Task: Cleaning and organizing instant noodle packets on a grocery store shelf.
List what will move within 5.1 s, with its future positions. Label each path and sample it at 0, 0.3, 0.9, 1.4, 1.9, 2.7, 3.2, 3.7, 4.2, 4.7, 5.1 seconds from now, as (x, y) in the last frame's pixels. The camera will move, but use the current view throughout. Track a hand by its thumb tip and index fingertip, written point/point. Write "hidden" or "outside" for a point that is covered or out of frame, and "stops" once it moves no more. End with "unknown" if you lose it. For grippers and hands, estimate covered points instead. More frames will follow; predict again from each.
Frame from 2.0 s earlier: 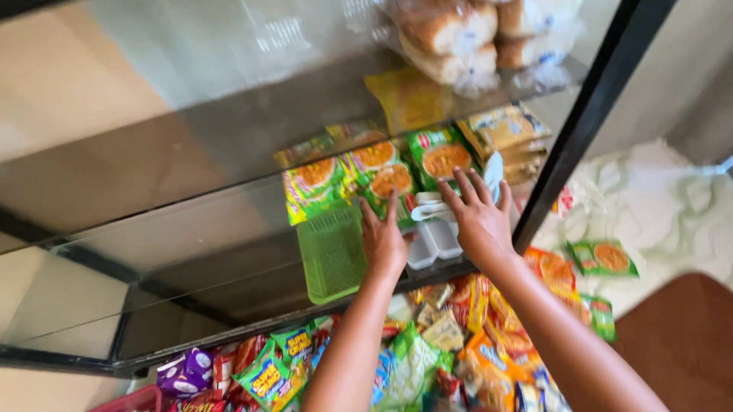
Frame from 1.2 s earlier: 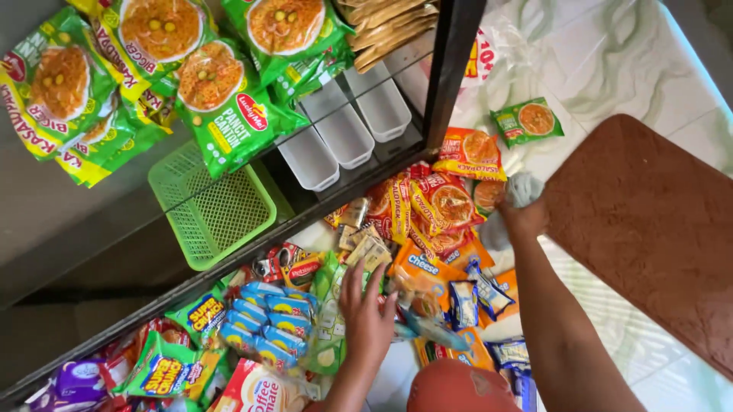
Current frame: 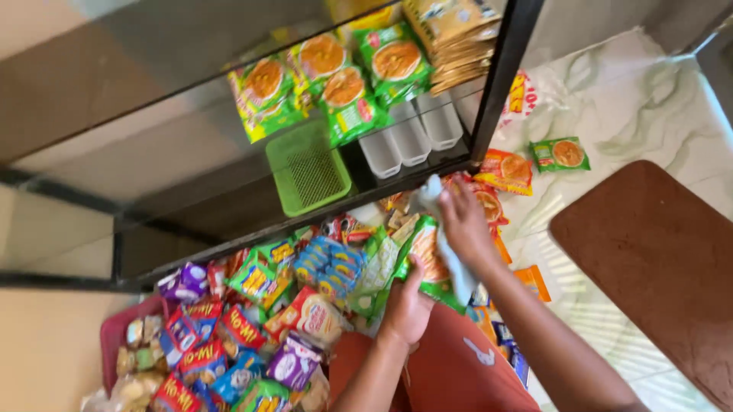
light blue cleaning cloth: (444, 235) (429, 258) (399, 249) (378, 294) (397, 291) (314, 176) (386, 133) (356, 107) (434, 208) (514, 227) (569, 208)
green Pancit Canton noodle packet: (426, 261) (375, 263) (374, 249) (356, 310) (367, 265) (284, 141) (298, 142) (306, 133) (290, 134) stops
left hand: (410, 264)/(426, 246) (377, 268)/(397, 250) (360, 267)/(339, 264) (344, 277)/(364, 245) (326, 261)/(360, 255) (282, 151)/(260, 157) (313, 162)/(277, 134) (318, 146)/(289, 126) (360, 183)/(343, 153) (440, 232)/(444, 218) (439, 250)/(441, 228)
right hand: (441, 206)/(443, 185) (396, 289)/(395, 256) (395, 277)/(404, 239) (351, 275)/(352, 236) (390, 299)/(383, 261) (298, 177)/(303, 139) (343, 142)/(321, 113) (357, 140)/(323, 114) (441, 205)/(429, 181) (518, 218)/(523, 201) (530, 193)/(523, 179)

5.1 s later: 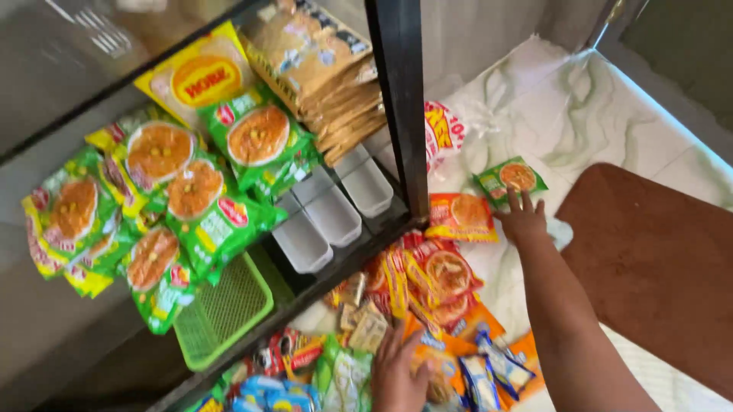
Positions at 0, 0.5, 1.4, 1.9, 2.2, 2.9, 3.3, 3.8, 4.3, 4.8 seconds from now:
light blue cleaning cloth: (554, 232) (529, 260) outside outside outside outside outside outside outside outside
green Pancit Canton noodle packet: (510, 181) (514, 234) outside outside outside outside outside outside outside outside
left hand: (424, 363)/(417, 328) (456, 363)/(421, 320) outside outside outside outside outside outside outside outside
right hand: (502, 224)/(488, 209) (537, 272)/(529, 241) outside outside outside outside outside outside outside outside

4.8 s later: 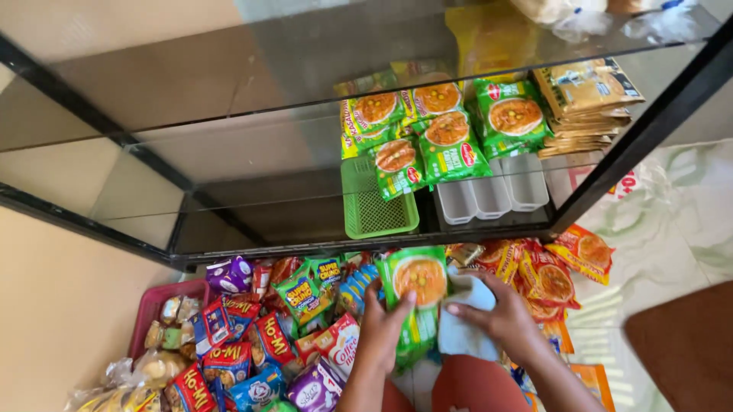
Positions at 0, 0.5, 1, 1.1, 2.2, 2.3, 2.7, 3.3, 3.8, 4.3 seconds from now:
light blue cleaning cloth: (465, 318) (451, 151) (512, 150) (516, 149) (482, 234) (481, 240) (551, 264) (534, 299) (507, 315) (475, 322)
green Pancit Canton noodle packet: (415, 300) (402, 150) (407, 161) (406, 158) (408, 146) (402, 136) (410, 153) stops
red and yellow Pancit Canton noodle packet: (547, 278) (547, 278) (547, 278) (547, 278) (547, 278) (547, 278) (533, 277) (498, 308) (446, 354) (441, 367)
left hand: (414, 296)/(394, 278) (397, 150)/(388, 142) (427, 193)/(404, 140) (424, 190)/(403, 139) (398, 168)/(403, 134) (407, 173)/(394, 125) (447, 213)/(431, 172) (450, 269)/(499, 281) (452, 337)/(468, 320) (440, 343)/(458, 325)
right hand: (450, 309)/(455, 281) (448, 141)/(458, 123) (478, 179)/(455, 153) (478, 179)/(455, 154) (475, 237)/(478, 220) (478, 249)/(482, 231) (533, 263)/(559, 249) (564, 347)/(539, 321) (463, 350)/(451, 311) (451, 335)/(447, 303)

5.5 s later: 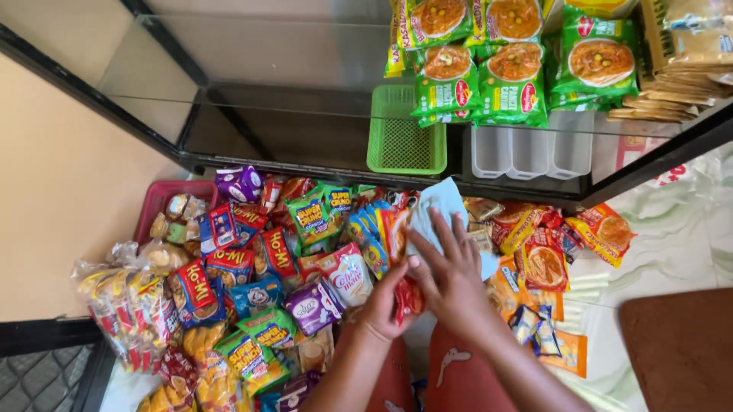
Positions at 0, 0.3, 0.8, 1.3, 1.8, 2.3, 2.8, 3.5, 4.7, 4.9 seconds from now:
light blue cleaning cloth: (443, 223) (434, 249) (463, 235) (483, 233) (479, 202) (493, 27) (485, 36) (646, 271) (533, 258) (523, 207)
red and yellow Pancit Canton noodle packet: (402, 263) (394, 248) (393, 230) (405, 227) (413, 189) (448, 13) (440, 16) (421, 30) (431, 3) (431, 3)
orange and yellow Pancit Canton noodle packet: (601, 233) (601, 233) (601, 233) (601, 233) (601, 233) (601, 233) (601, 233) (601, 233) (528, 216) (470, 224)
left hand: (404, 263)/(420, 251) (384, 250)/(401, 234) (383, 238)/(385, 217) (401, 242)/(395, 217) (401, 186)/(393, 166) outside/(439, 2) outside (420, 54)/(409, 34) (529, 221)/(513, 194) (476, 219)/(482, 205)
right hand: (417, 258)/(434, 216) (431, 235)/(434, 214) (493, 212)/(484, 214) (498, 209)/(489, 213) (466, 187)/(478, 176) (478, 20)/outside (462, 28)/outside (642, 252)/(669, 250) (535, 280)/(549, 243) (504, 226)/(529, 192)

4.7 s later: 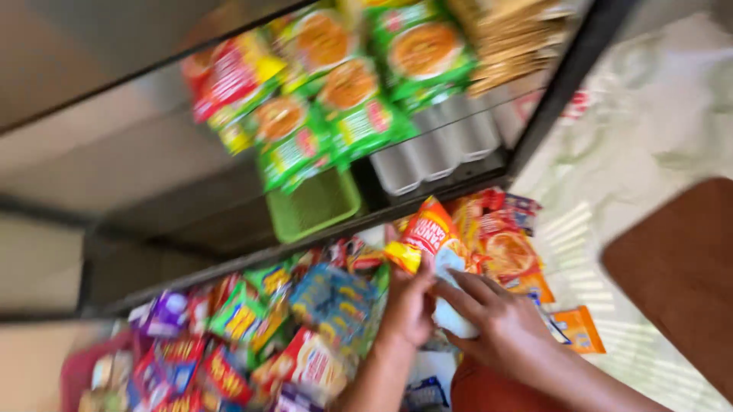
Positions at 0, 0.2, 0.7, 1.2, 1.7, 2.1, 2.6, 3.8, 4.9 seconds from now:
light blue cleaning cloth: (451, 295) (410, 254) (358, 260) (410, 241) (334, 209) (412, 227) (354, 67) (313, 74) (540, 292)
orange and yellow Pancit Canton noodle packet: (432, 243) (377, 279) (319, 272) (322, 272) (286, 272) (299, 199) (263, 35) (214, 52) hidden
red and yellow Pancit Canton noodle packet: (507, 252) (507, 252) (507, 252) (507, 252) (507, 252) (507, 252) (507, 252) (507, 252) (497, 295)
left hand: (428, 260)/(407, 227) (379, 278)/(383, 251) (327, 288)/(347, 256) (308, 266)/(312, 240) (347, 262)/(324, 224) (314, 207)/(312, 178) (252, 91)/(195, 52) (264, 110)/(224, 61) (454, 331)/(431, 298)
right hand: (466, 316)/(457, 274) (400, 286)/(410, 232) (337, 322)/(328, 270) (373, 256)/(376, 228) (329, 231)/(343, 174) (381, 219)/(389, 177) (334, 31)/(337, 18) (329, 100)/(299, 50) (504, 304)/(512, 272)

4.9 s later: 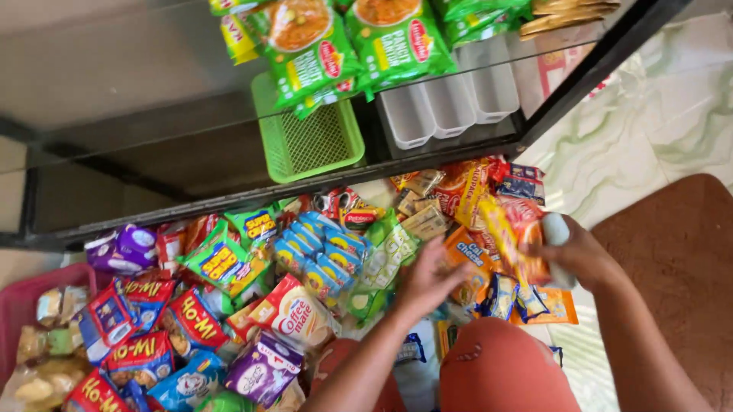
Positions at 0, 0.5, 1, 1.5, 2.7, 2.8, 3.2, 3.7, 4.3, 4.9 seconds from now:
light blue cleaning cloth: (555, 243) (404, 209) (384, 167) (379, 226) (337, 220) (342, 208) (405, 172) (397, 176) (408, 175) (247, 85)
red and yellow Pancit Canton noodle packet: (514, 240) (371, 244) (350, 238) (341, 260) (361, 281) (369, 279) (346, 252) (357, 263) (328, 250) (181, 58)
left hand: (471, 266)/(449, 235) (362, 237)/(390, 212) (334, 224)/(352, 201) (327, 215)/(304, 184) (367, 277)/(343, 231) (372, 279)/(345, 228) (352, 263)/(346, 240) (362, 284)/(355, 253) (321, 264)/(313, 226) (169, 42)/(149, 45)
right hand: (519, 249)/(529, 224) (374, 286)/(361, 211) (345, 219)/(337, 165) (359, 215)/(363, 193) (320, 233)/(322, 199) (324, 221)/(335, 202) (399, 155)/(406, 158) (396, 141)/(391, 154) (392, 157)/(399, 170) (215, 86)/(216, 59)

